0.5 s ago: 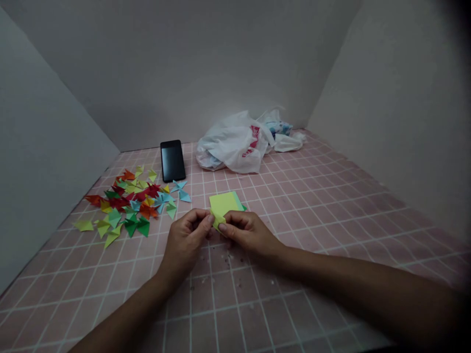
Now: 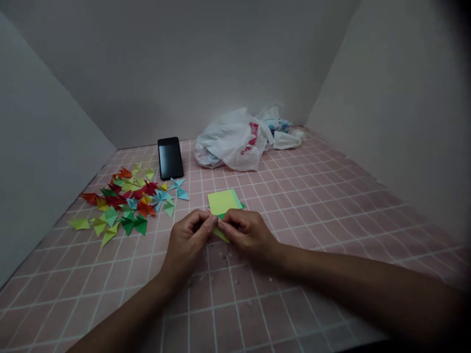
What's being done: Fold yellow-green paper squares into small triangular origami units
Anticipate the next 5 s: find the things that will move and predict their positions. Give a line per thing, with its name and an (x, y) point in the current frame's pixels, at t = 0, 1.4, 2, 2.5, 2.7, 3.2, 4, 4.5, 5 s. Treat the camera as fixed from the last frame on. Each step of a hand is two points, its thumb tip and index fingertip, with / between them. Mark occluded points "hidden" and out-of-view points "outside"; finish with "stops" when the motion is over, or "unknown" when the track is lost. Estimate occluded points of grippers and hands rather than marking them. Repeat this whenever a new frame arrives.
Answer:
yellow-green origami paper: (219, 231) (215, 232) (223, 235) (223, 234) (223, 223) (216, 217) (209, 228) (211, 216) (220, 187)
left hand: (217, 217)/(217, 227) (215, 213)/(215, 232) (230, 226)/(223, 236) (230, 231)/(223, 239) (225, 222)/(220, 232) (211, 211)/(201, 224) (215, 218)/(227, 203) (206, 186)/(223, 172) (211, 192)/(203, 189)
right hand: (218, 223)/(230, 236) (215, 226)/(226, 235) (220, 216)/(233, 229) (218, 218)/(233, 233) (221, 212)/(232, 227) (219, 215)/(226, 223) (212, 237)/(219, 240) (216, 237)/(226, 238) (224, 199)/(227, 203)

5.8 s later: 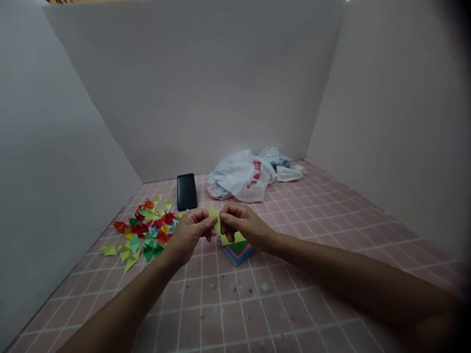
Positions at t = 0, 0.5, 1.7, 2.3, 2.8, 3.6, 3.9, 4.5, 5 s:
yellow-green origami paper: (215, 219) (222, 241) (225, 227) (225, 227) (222, 223) (219, 222) (219, 221) (221, 225) (222, 226)
left hand: (220, 218)/(216, 225) (228, 240)/(221, 244) (226, 229)/(222, 240) (224, 229)/(224, 239) (221, 228)/(219, 241) (218, 223)/(212, 223) (218, 223)/(211, 222) (222, 227)/(220, 228) (223, 227)/(217, 227)
right hand: (218, 215)/(223, 223) (218, 228)/(224, 234) (222, 218)/(229, 230) (224, 214)/(232, 231) (221, 224)/(228, 231) (222, 219)/(224, 224) (222, 221)/(223, 223) (221, 226)/(224, 230) (221, 228)/(225, 225)

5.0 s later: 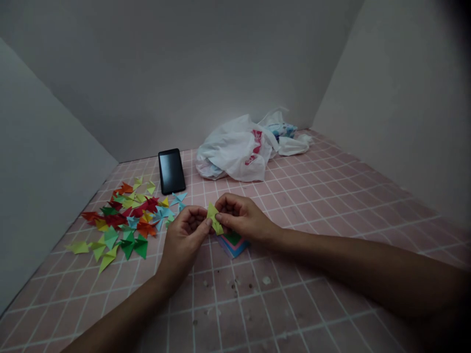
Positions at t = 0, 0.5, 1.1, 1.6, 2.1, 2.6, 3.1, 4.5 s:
left hand: (216, 218)/(208, 217) (208, 215)/(205, 214) (206, 217)/(201, 212) (209, 217)/(202, 212) (207, 214)/(206, 215) (211, 217)/(208, 218) (210, 216)/(208, 217) (217, 216)/(212, 219)

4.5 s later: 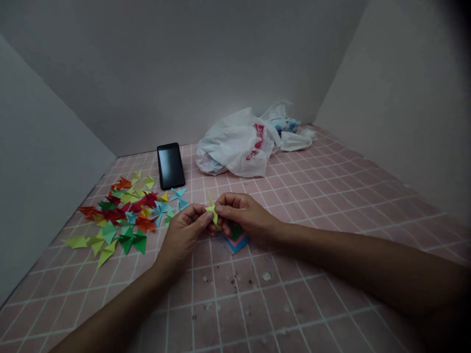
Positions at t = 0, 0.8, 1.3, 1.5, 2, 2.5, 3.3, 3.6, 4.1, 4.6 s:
left hand: (217, 212)/(212, 215) (215, 214)/(210, 215) (212, 214)/(210, 217) (211, 218)/(209, 223) (208, 220)/(210, 222) (212, 221)/(214, 216) (213, 213)/(212, 225) (207, 204)/(204, 220) (210, 208)/(208, 221) (210, 209)/(211, 220)
right hand: (212, 208)/(218, 213) (213, 209)/(217, 212) (213, 217)/(216, 218) (217, 220)/(219, 225) (218, 224)/(212, 229) (219, 221)/(210, 223) (213, 208)/(221, 216) (210, 215)/(214, 214) (215, 211)/(219, 217) (212, 213)/(220, 220)

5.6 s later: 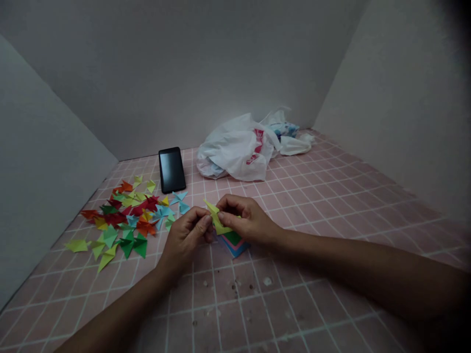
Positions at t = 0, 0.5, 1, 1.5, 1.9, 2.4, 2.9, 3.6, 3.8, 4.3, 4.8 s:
left hand: (212, 216)/(212, 225) (211, 217)/(215, 219) (216, 220)/(211, 220) (212, 221)/(210, 220) (211, 218)/(206, 214) (212, 217)/(211, 222) (209, 219)/(209, 223) (209, 222)/(211, 220) (210, 222)/(214, 220) (211, 219)/(214, 218) (214, 219)/(212, 226)
right hand: (215, 218)/(220, 218) (214, 222)/(220, 223) (214, 221)/(218, 221) (218, 223)/(219, 219) (220, 221)/(219, 218) (220, 219)/(217, 225) (217, 219)/(218, 222) (217, 223)/(215, 230) (216, 223)/(217, 229) (216, 212)/(219, 214) (216, 214)/(222, 222)

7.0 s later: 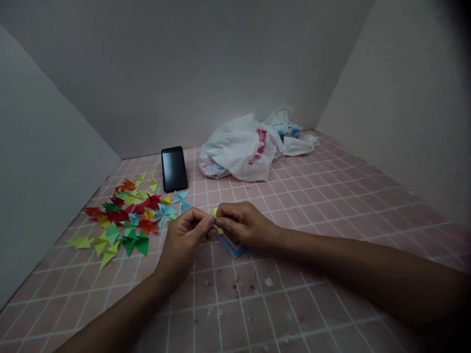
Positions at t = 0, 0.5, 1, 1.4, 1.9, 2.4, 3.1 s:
yellow-green origami paper: (214, 215) (213, 226) (212, 213) (214, 214) (215, 216) (217, 212) (231, 261)
left hand: (214, 216)/(211, 227) (212, 217)/(207, 231) (213, 217)/(211, 232) (215, 220)/(214, 232) (222, 226)/(214, 242) (228, 218)/(221, 226) (238, 272)/(231, 271)
right hand: (215, 223)/(221, 232) (215, 231)/(225, 235) (215, 220)/(220, 227) (218, 223)/(224, 231) (215, 222)/(222, 228) (215, 212)/(225, 214) (246, 281)/(240, 271)

